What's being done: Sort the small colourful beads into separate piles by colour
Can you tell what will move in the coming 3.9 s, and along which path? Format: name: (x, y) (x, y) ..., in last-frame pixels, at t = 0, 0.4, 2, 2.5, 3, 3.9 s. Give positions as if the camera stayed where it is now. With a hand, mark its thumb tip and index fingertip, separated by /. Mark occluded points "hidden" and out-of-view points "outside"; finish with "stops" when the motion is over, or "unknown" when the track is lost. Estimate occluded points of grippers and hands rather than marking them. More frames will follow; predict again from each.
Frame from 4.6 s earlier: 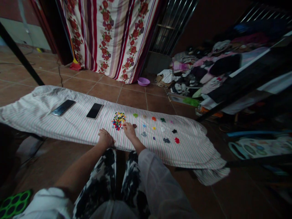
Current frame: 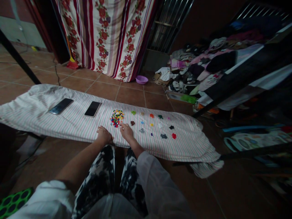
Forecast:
right hand: (121, 128)/(119, 125) (120, 129)/(118, 126) (163, 130)/(160, 128) (163, 129)/(162, 126) (163, 128)/(161, 125) (125, 124)/(121, 121)

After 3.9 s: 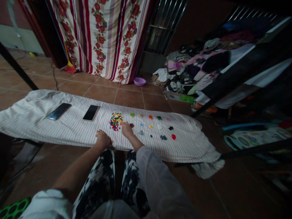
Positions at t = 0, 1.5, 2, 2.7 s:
small orange bead: hidden (125, 123) (147, 118) hidden
right hand: (124, 127)/(120, 124) (127, 124)/(125, 123) (148, 119)/(146, 118) unknown

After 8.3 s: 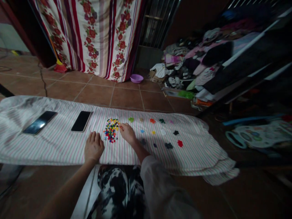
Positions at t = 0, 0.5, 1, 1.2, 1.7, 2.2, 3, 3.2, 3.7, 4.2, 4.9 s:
small orange bead: (120, 127) (125, 129) (154, 122) (154, 122) (154, 122) hidden hidden hidden hidden hidden hidden
left hand: (100, 140)/(99, 134) (100, 141)/(99, 134) (101, 141)/(99, 134) (101, 141)/(99, 134) (101, 141)/(100, 134) (100, 141)/(99, 134) (108, 127)/(109, 122) (109, 125)/(107, 120) (106, 128)/(108, 122) (109, 130)/(108, 123) (111, 131)/(108, 124)
right hand: (121, 129)/(118, 128) (126, 130)/(123, 128) (155, 123)/(154, 121) (156, 123)/(154, 121) (156, 124)/(152, 121) (134, 127)/(132, 124) (125, 127)/(120, 122) (123, 126)/(118, 121) (120, 124)/(115, 122) (118, 125)/(115, 124) (117, 124)/(115, 125)

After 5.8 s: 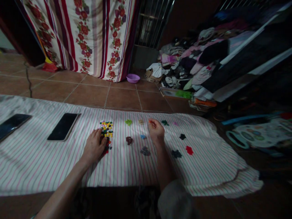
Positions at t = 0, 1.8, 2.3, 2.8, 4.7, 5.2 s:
small red bead: hidden hidden hidden (108, 139) (195, 148) hidden
left hand: (105, 137)/(103, 130) (102, 135)/(101, 129) (96, 137)/(99, 131) (93, 138)/(98, 135) unknown
right hand: (150, 123)/(148, 120) (151, 124)/(149, 119) (113, 137)/(109, 138) (110, 141)/(109, 141) (197, 150)/(194, 147) unknown

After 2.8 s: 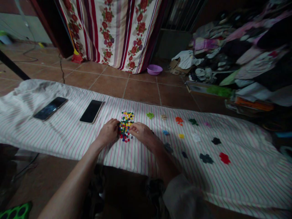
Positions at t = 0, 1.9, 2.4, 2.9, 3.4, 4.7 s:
small red bead: (130, 129) (236, 158) hidden hidden hidden hidden
right hand: (131, 131)/(131, 131) (239, 160)/(235, 156) unknown

